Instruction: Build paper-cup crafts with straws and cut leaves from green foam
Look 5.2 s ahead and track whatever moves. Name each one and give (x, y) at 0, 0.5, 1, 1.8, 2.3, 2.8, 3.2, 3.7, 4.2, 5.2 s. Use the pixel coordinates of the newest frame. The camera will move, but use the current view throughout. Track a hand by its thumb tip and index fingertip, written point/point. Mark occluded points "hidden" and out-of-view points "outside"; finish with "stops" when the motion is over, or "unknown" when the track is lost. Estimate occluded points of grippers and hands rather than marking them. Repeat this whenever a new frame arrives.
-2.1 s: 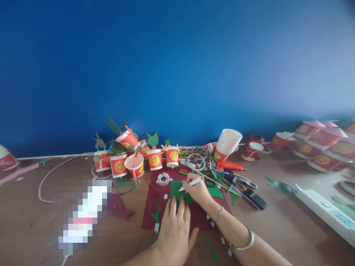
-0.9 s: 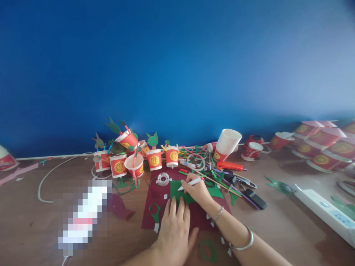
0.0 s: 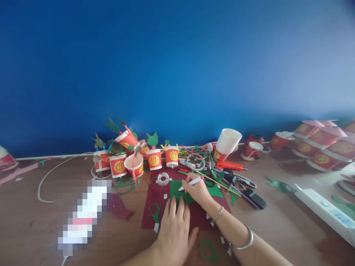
right hand: (182, 181)/(188, 186) (185, 175)/(190, 181) (184, 178)/(188, 184) (183, 179)/(187, 185) (184, 178)/(188, 184) (184, 179)/(188, 185) (184, 179)/(188, 184) (184, 179)/(188, 184) (183, 179)/(187, 184) (178, 181)/(183, 186)

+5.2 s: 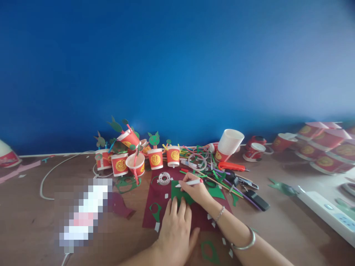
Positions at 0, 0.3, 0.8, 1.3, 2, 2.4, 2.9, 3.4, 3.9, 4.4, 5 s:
white marker pen with red end: (190, 183) (190, 183) (189, 183) (189, 184) (189, 184) (189, 184) (189, 183) (190, 183) (192, 175) stops
right hand: (180, 181)/(184, 186) (179, 182)/(184, 186) (179, 184)/(183, 187) (180, 182)/(185, 186) (180, 183)/(184, 187) (180, 182)/(184, 186) (180, 183)/(184, 187) (180, 181)/(185, 185) (185, 172)/(187, 178) stops

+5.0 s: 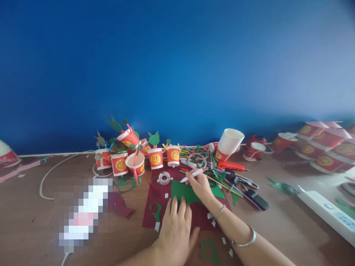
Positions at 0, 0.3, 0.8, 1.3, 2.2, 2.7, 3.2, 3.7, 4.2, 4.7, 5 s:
white marker pen with red end: (192, 175) (192, 175) (193, 175) (193, 175) (189, 179) (189, 179) (188, 179) (188, 179) (191, 176) (208, 176) (218, 170)
right hand: (186, 172)/(187, 179) (185, 172)/(187, 178) (187, 173)/(188, 180) (188, 173)/(189, 180) (181, 176)/(184, 182) (181, 176)/(184, 181) (181, 177)/(183, 182) (181, 177)/(182, 182) (184, 172)/(183, 175) (200, 166)/(198, 173) (209, 159)/(205, 163)

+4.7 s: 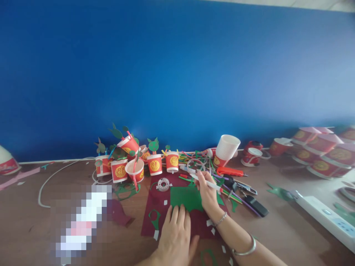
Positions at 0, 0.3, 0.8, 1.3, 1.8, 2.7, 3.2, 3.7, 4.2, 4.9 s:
white marker pen with red end: (206, 183) (219, 177) (229, 178) (189, 180) (192, 204) (197, 183) (199, 187) (195, 178) stops
red marker cap: hidden hidden (184, 176) hidden hidden (174, 194) (177, 197) (179, 171) stops
green foam sheet: (187, 198) (188, 201) (189, 204) (188, 205) (189, 213) (189, 213) (189, 213) (195, 206) (195, 210) (197, 218)
left hand: (198, 234)/(188, 212) (197, 234)/(187, 214) (196, 230)/(189, 213) (188, 214)/(193, 219) (174, 189)/(172, 202) (170, 193)/(174, 205) (174, 198)/(178, 209) (180, 207)/(182, 195) (189, 223)/(186, 202) (182, 204)/(185, 197)
right hand: (198, 172)/(197, 179) (207, 165)/(204, 169) (210, 166)/(206, 169) (188, 177)/(182, 175) (185, 199)/(178, 193) (183, 175)/(178, 189) (181, 180)/(184, 192) (193, 172)/(194, 180) (211, 192)/(202, 184) (211, 160)/(206, 160)

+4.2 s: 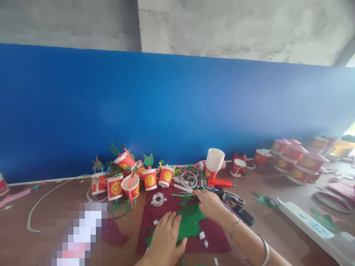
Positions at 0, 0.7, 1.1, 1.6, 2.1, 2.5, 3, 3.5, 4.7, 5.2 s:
green foam sheet: (187, 221) (187, 226) (187, 226) (187, 226) (181, 228) (177, 192) (165, 175) (167, 177) (180, 179) (181, 179)
black-handled scissors: hidden (195, 178) (181, 187) (191, 189) (195, 182) (194, 187) (192, 196) (174, 213) (177, 211) (176, 211)
left hand: (184, 238)/(180, 217) (176, 219)/(179, 210) (179, 188)/(181, 193) (183, 201)/(186, 199) (183, 215)/(179, 209) (173, 187)/(170, 183) (160, 187)/(159, 188) (155, 187)/(158, 194) (165, 192)/(166, 189) unknown
right hand: (204, 204)/(196, 197) (201, 172)/(197, 172) (187, 185)/(186, 184) (188, 189)/(187, 185) (194, 189)/(195, 182) (186, 191)/(190, 184) (184, 192)/(189, 189) (167, 222)/(171, 217) (168, 216)/(175, 213) (168, 213)/(174, 213)

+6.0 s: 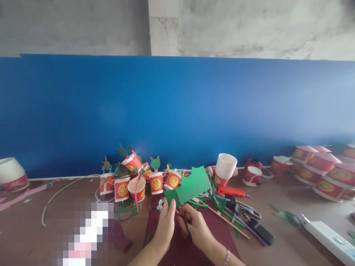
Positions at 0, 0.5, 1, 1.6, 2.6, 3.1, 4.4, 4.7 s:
green foam sheet: (189, 187) (175, 178) (183, 193) (170, 196) (162, 182) (164, 183) (167, 183) (168, 184)
black-handled scissors: (184, 218) (207, 220) (210, 190) (198, 203) (186, 210) (186, 209) stops
left hand: (175, 200)/(177, 198) (162, 191)/(164, 188) (167, 193)/(164, 189) (174, 200)/(175, 197) (168, 195)/(169, 198) (170, 196)/(173, 200) (170, 194)/(170, 199) (170, 195)/(170, 193)
right hand: (175, 219)/(182, 220) (214, 233)/(202, 229) (201, 190)/(202, 185) (188, 203)/(191, 194) (177, 215)/(179, 216) (179, 212)/(181, 216) stops

